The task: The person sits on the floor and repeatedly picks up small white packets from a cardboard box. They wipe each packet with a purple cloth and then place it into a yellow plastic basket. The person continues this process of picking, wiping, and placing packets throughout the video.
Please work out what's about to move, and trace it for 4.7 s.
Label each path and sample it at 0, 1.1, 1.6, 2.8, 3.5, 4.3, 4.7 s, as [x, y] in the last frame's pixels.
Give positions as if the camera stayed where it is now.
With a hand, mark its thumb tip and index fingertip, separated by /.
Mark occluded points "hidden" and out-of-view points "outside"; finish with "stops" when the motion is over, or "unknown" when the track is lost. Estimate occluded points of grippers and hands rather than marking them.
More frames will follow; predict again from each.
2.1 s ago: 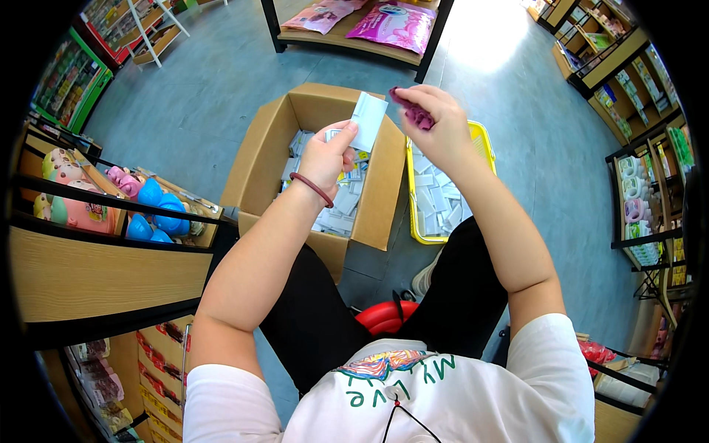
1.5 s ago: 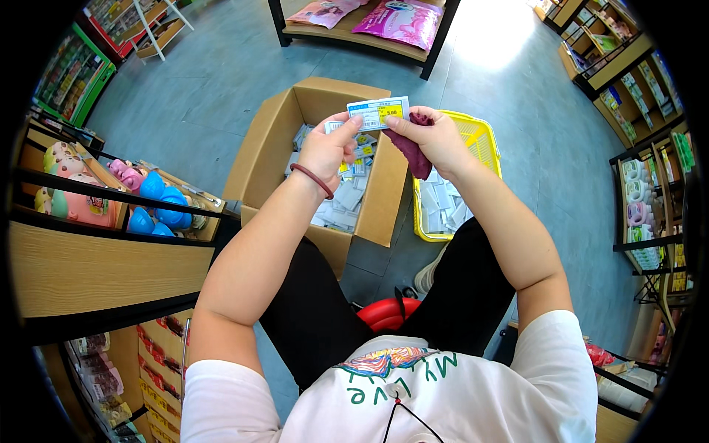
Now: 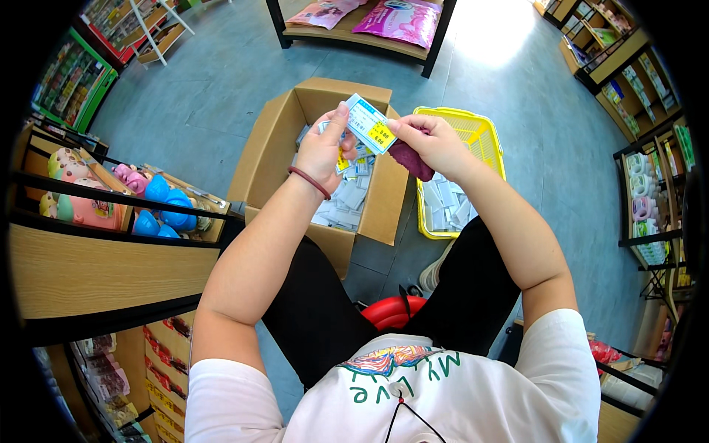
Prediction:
purple cloth: [411, 159] [399, 182] [396, 194] [407, 168] [497, 202] [491, 214] [409, 201]
white plastic price tag holder: [367, 122] [321, 98] [343, 106] [353, 113] hidden hidden hidden
blue and yellow paper price label: [372, 125] [362, 141] [352, 159] hidden hidden hidden hidden
bunch of paper price labels: [338, 157] [324, 143] [333, 155] [342, 162] [318, 172] [335, 244] [339, 248]
left hand: [345, 109]/[351, 115] [315, 96]/[324, 104] [337, 103]/[346, 111] [352, 112]/[356, 119] [337, 174]/[345, 170] [325, 245]/[342, 240] [369, 273]/[372, 270]
right hand: [391, 123]/[388, 134] [378, 153]/[378, 164] [369, 168]/[370, 177] [382, 137]/[385, 146] [481, 183]/[485, 186] [479, 202]/[481, 201] [394, 185]/[395, 187]

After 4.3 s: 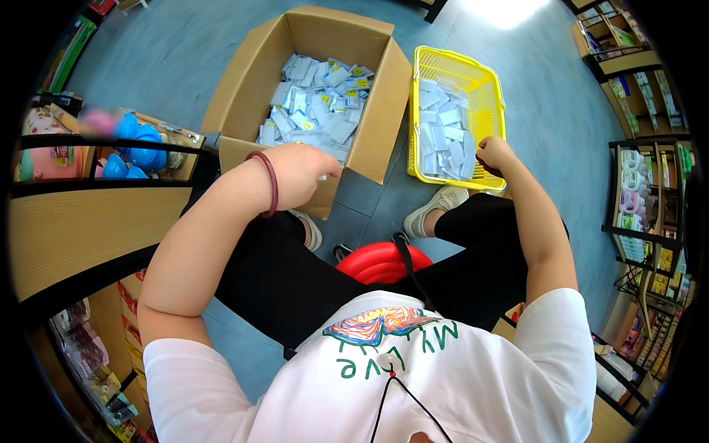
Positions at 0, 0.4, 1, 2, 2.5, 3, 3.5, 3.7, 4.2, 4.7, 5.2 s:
purple cloth: [489, 167] [408, 138] [332, 137] [336, 129] [340, 108] [454, 100] [457, 96] [456, 97] [454, 47] [394, 63] [404, 68]
bunch of paper price labels: [323, 177] [327, 181] [334, 188] hidden hidden [348, 99] [353, 96] [352, 98] [346, 64] [351, 59] [357, 60]
white plastic price tag holder: hidden hidden hidden hidden [321, 82] [432, 72] [428, 70] [428, 70] [395, 46] [410, 35] hidden
left hand: [312, 177]/[331, 173] [362, 212]/[365, 209] [343, 240]/[354, 237] [337, 197]/[347, 193] [346, 168]/[345, 167] [381, 64]/[390, 79] [393, 62]/[397, 73] [392, 64]/[398, 72] [369, 45]/[366, 47] [381, 52]/[381, 44] [387, 47]/[383, 41]
right hand: [477, 152]/[479, 152] [393, 118]/[393, 121] [314, 135]/[319, 117] [311, 122]/[321, 115] [323, 91]/[328, 89] [443, 73]/[429, 56] [439, 72]/[428, 55] [437, 69]/[424, 49] [456, 38]/[456, 21] [405, 79]/[386, 44] [413, 60]/[402, 34]

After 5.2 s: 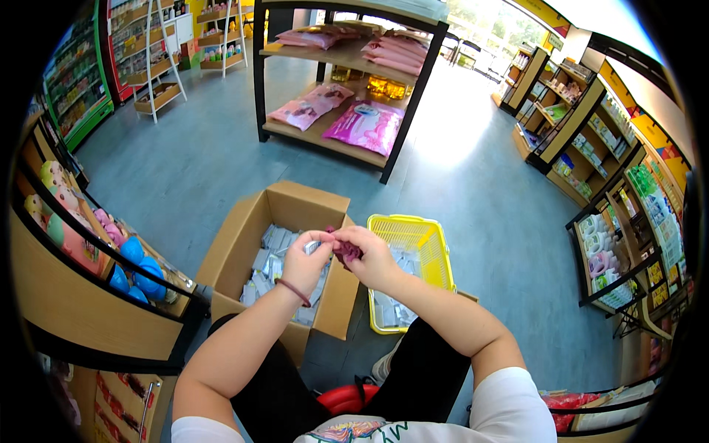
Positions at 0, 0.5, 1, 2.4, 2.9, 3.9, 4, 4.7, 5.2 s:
purple cloth: [347, 250] [380, 248] [399, 255] [366, 264] [348, 276] [378, 261] [371, 269] [337, 291] [349, 286]
bunch of paper price labels: [314, 247] [261, 231] hidden [321, 287] [324, 296] [309, 298] [309, 299] [318, 303] [315, 304]
white plastic price tag holder: hidden hidden hidden [345, 254] [350, 253] [330, 258] [328, 257] [338, 261] [335, 264]
left hand: [333, 236]/[331, 231] [276, 235]/[275, 232] [283, 272]/[280, 264] [332, 256]/[331, 251] [333, 266]/[334, 258] [314, 265]/[313, 259] [313, 265]/[314, 259] [319, 265]/[329, 273] [318, 265]/[326, 272]
right hand: [353, 242]/[343, 224] [380, 237]/[374, 223] [400, 257]/[391, 242] [365, 272]/[366, 250] [349, 287]/[347, 266] [371, 260]/[376, 247] [364, 262]/[367, 252] [340, 295]/[334, 280] [350, 288]/[346, 269]

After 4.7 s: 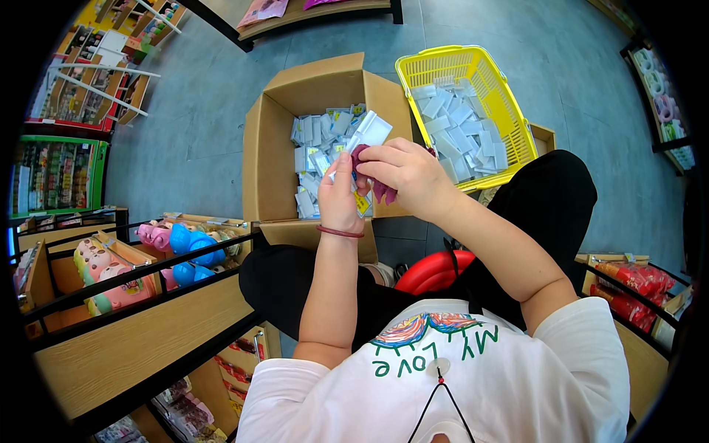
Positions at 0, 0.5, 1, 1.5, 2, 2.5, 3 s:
purple cloth: [377, 179] [389, 167] [416, 120] [389, 156] [396, 180] [396, 182] [394, 176]
bunch of paper price labels: [361, 200] [358, 203] [353, 204] [357, 185] [353, 196] stops
white plastic price tag holder: [364, 138] [364, 144] [359, 143] [361, 129] [354, 142] [348, 146] [333, 141]
left hand: [343, 154]/[360, 158] [341, 155]/[357, 158] [331, 155]/[347, 159] [358, 161]/[359, 144] [348, 155]/[347, 147] [343, 156]/[353, 155] [328, 154]/[341, 153]
right hand: [382, 183]/[366, 167] [392, 168]/[375, 147] [413, 129]/[407, 108] [368, 168]/[368, 145] [384, 149]/[370, 152] [380, 147]/[370, 158] [377, 152]/[375, 162]

